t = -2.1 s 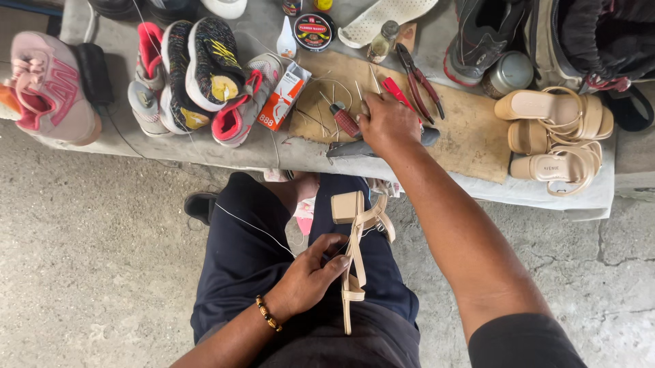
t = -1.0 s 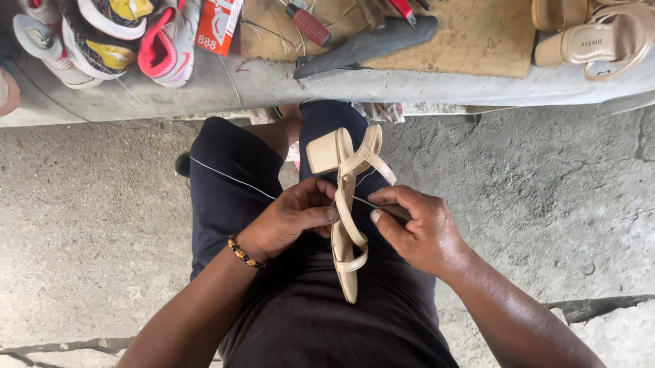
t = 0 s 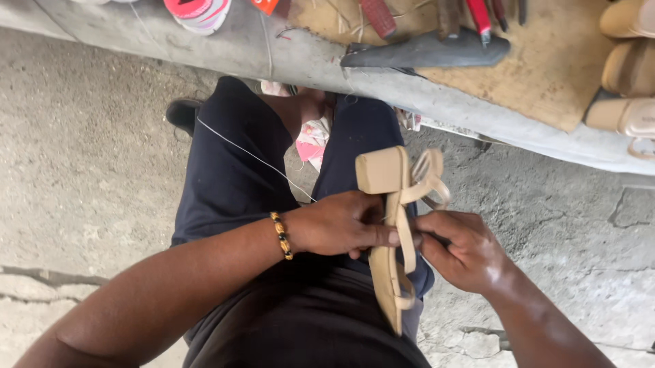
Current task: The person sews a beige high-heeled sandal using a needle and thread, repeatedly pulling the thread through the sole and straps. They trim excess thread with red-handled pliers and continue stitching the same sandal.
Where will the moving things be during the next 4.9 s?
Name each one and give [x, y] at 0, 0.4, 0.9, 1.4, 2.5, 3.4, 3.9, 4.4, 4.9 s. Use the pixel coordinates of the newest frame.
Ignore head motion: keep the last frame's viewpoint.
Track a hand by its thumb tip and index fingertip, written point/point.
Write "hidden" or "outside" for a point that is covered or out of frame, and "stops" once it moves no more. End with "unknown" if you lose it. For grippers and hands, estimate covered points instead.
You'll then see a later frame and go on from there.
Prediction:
beige high-heeled sandal: [395, 225] [392, 210] [389, 206] [387, 196] [383, 193] [385, 204] [388, 200] [382, 208] [368, 208]
awl with round dark brown handle: [430, 236] [430, 224] hidden hidden hidden hidden hidden [417, 226] [404, 236]
long white thread: [258, 160] [243, 147] [248, 147] [248, 143] [248, 142] [244, 151] [247, 149] [246, 152] [257, 150]
left hand: [410, 240]/[384, 236] [406, 228]/[375, 223] [393, 221]/[389, 220] [390, 217]/[382, 217] [388, 215]/[397, 210] [393, 222]/[368, 211] [400, 214]/[386, 211] [383, 226]/[366, 220] [359, 235]/[360, 212]
right hand: [421, 231]/[411, 231] [415, 225]/[411, 227] [411, 224]/[397, 224] [408, 224]/[400, 232] [403, 213]/[407, 215] [415, 221]/[407, 218] [399, 218]/[384, 206] [397, 233]/[418, 235] [393, 231]/[381, 211]

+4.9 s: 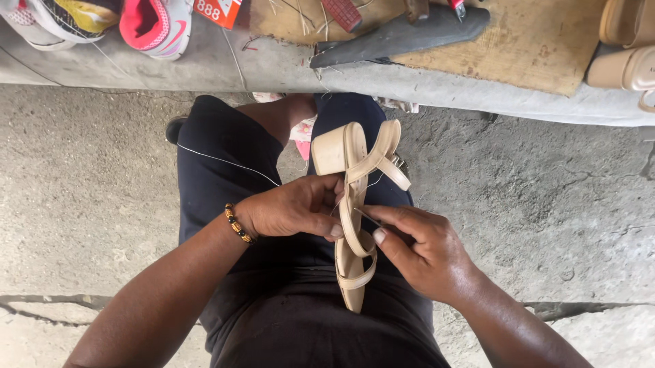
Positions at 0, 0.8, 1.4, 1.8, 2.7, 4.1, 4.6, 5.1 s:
beige high-heeled sandal: [353, 204] [361, 205] [369, 199] [360, 191] [360, 190] [367, 208] [362, 207] [349, 207]
awl with round dark brown handle: [389, 230] [394, 225] hidden hidden hidden [401, 210] [443, 81] outside
long white thread: [233, 165] [236, 163] [226, 161] [219, 159] [223, 158] [225, 174] [223, 171] [207, 173]
left hand: [346, 233]/[347, 209] [356, 234]/[353, 211] [370, 233]/[378, 217] [358, 229]/[371, 212] [356, 229]/[365, 211] [363, 230]/[354, 211] [355, 225]/[348, 199] [340, 222]/[330, 209]
right hand: [377, 226]/[363, 207] [389, 218]/[369, 208] [398, 222]/[398, 228] [393, 216]/[397, 220] [392, 216]/[397, 218] [368, 212]/[377, 226] [424, 99]/[419, 67] outside

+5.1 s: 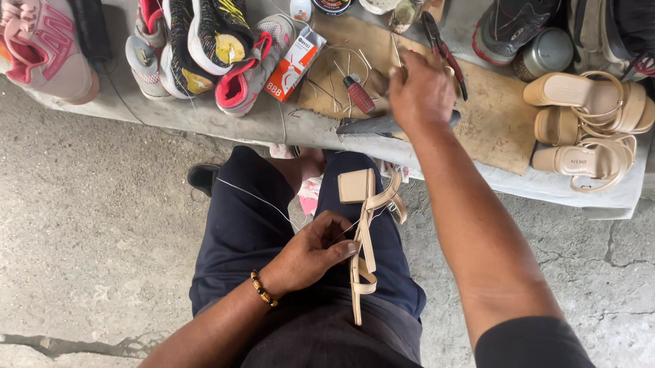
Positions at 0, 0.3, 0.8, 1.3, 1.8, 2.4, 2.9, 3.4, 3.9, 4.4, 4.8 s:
beige high-heeled sandal: [363, 235] [365, 235] [363, 236] [367, 237] [379, 239] [371, 235] [377, 237] [374, 238] [373, 236] [390, 236] [385, 239]
awl with long wooden handle: [399, 61] [416, 75] [415, 246] [403, 248] [406, 241] [396, 234] [398, 236] [400, 239] [402, 241] [419, 276] [441, 255]
long white thread: [258, 197] [262, 198] [271, 194] [273, 195] [270, 197] [268, 195] [267, 199] [267, 198] [272, 198] [283, 200] [289, 204]
left hand: [356, 246]/[347, 237] [358, 245]/[360, 222] [356, 249]/[359, 218] [358, 251]/[361, 216] [382, 250]/[382, 211] [374, 250]/[372, 212] [361, 246]/[371, 246] [352, 242]/[359, 236] [367, 249]/[361, 220] [362, 251]/[369, 226] [351, 272]/[360, 228]
right hand: [394, 67]/[400, 50] [410, 85]/[419, 55] [412, 263]/[398, 233] [406, 259]/[390, 238] [414, 251]/[400, 236] [401, 245]/[387, 232] [390, 237]/[386, 236] [388, 240]/[397, 250] [375, 246]/[401, 244] [436, 247]/[424, 262] [429, 255]/[416, 270]

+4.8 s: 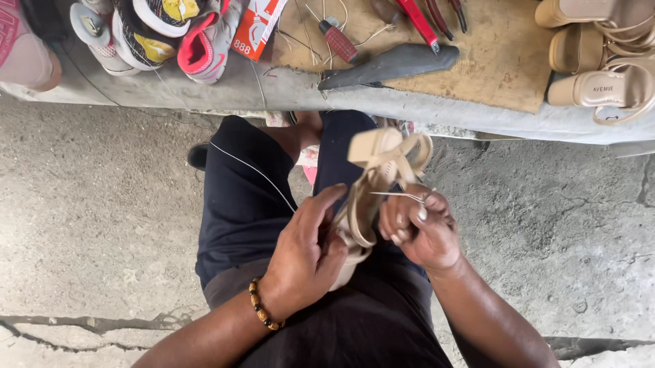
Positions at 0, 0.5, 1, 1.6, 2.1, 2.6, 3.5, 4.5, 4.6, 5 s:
beige high-heeled sandal: [368, 199] [375, 199] [364, 197] [361, 200] [361, 200] [356, 199] stops
awl with long wooden handle: [414, 210] [393, 207] [378, 208] [394, 202] [394, 204] [514, 259] [372, 204] [413, 206] [414, 206] [384, 217]
long white thread: [258, 172] [264, 185] [311, 182] [274, 154] [273, 153] [442, 185] [276, 161] [375, 180] stops
left hand: [335, 238]/[340, 190] [361, 230]/[367, 196] [276, 172]/[275, 152] [361, 218]/[352, 182] [362, 215]/[352, 179] [358, 222]/[342, 186] [313, 212]/[294, 232] [354, 224]/[341, 189] stops
right hand: [413, 212]/[402, 229] [359, 220]/[365, 209] [347, 219]/[373, 223] [392, 201]/[382, 195] [395, 206]/[386, 199] [621, 248]/[578, 205] [365, 203]/[375, 222] [403, 199]/[392, 183] [407, 214]/[391, 200] [391, 230]/[376, 207]

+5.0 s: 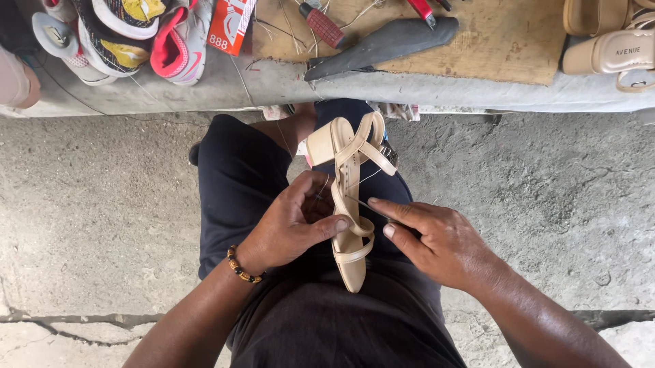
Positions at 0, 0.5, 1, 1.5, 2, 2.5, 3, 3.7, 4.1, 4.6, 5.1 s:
beige high-heeled sandal: [348, 196] [357, 196] [359, 195] [355, 191] [356, 193] [366, 196] [361, 196] [354, 195] [360, 195] [346, 192] [348, 194]
awl with long wooden handle: [381, 213] [386, 206] [403, 203] hidden hidden hidden hidden [396, 196] [401, 215] [374, 202] [379, 201]
long white thread: [368, 177] [331, 188] [350, 189] [301, 169] [300, 171] [323, 195] [282, 186] [347, 196] [381, 190] [318, 189] [363, 186]
left hand: [346, 222]/[338, 188] [351, 226]/[350, 189] [364, 234]/[361, 184] [362, 226]/[361, 181] [362, 228]/[358, 184] [302, 205]/[299, 201] [339, 215]/[352, 193] [348, 211]/[341, 178] [352, 214]/[346, 182] [294, 182]/[305, 167] [339, 213]/[336, 185]
right hand: [389, 226]/[371, 202] [406, 218]/[383, 200] [407, 210]/[382, 195] [401, 204]/[376, 191] [397, 203]/[376, 195] [392, 208]/[394, 210] [373, 197]/[383, 209] [364, 212]/[401, 202] [384, 224]/[389, 229] [338, 232]/[369, 216] [377, 209]/[371, 216]

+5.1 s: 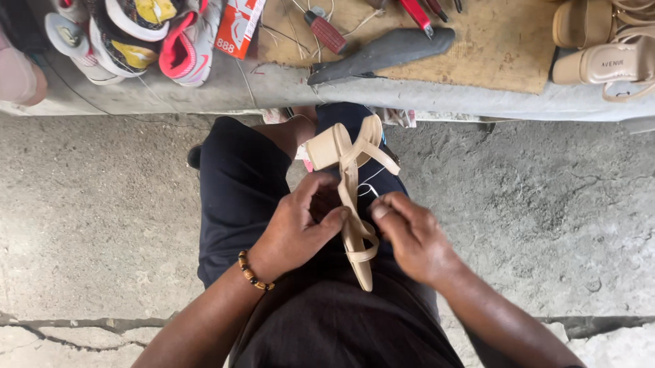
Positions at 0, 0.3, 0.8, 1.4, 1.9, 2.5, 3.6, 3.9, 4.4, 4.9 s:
awl with long wooden handle: [381, 202] [391, 227] [389, 215] [392, 210] [410, 228] [379, 209] [391, 205] [469, 221] [385, 205] [387, 201]
long white thread: [365, 187] [368, 209] [369, 201] [368, 201] [388, 197] [325, 188] [370, 197] [414, 192] [367, 204] [321, 199]
left hand: [342, 212]/[339, 185] [343, 212]/[336, 186] [338, 194]/[344, 181] [357, 217]/[340, 177] [361, 219]/[354, 159] [284, 179]/[295, 156] [351, 221]/[341, 178] [359, 221]/[345, 183] [340, 200]/[346, 181] [314, 202]/[301, 225]
right hand: [378, 210]/[373, 217] [399, 232]/[383, 231] [394, 219]/[383, 212] [395, 215]/[385, 217] [412, 204]/[400, 227] [349, 233]/[371, 221] [393, 206]/[381, 200] [481, 221]/[462, 206] [372, 209]/[381, 214] [367, 207]/[389, 222]

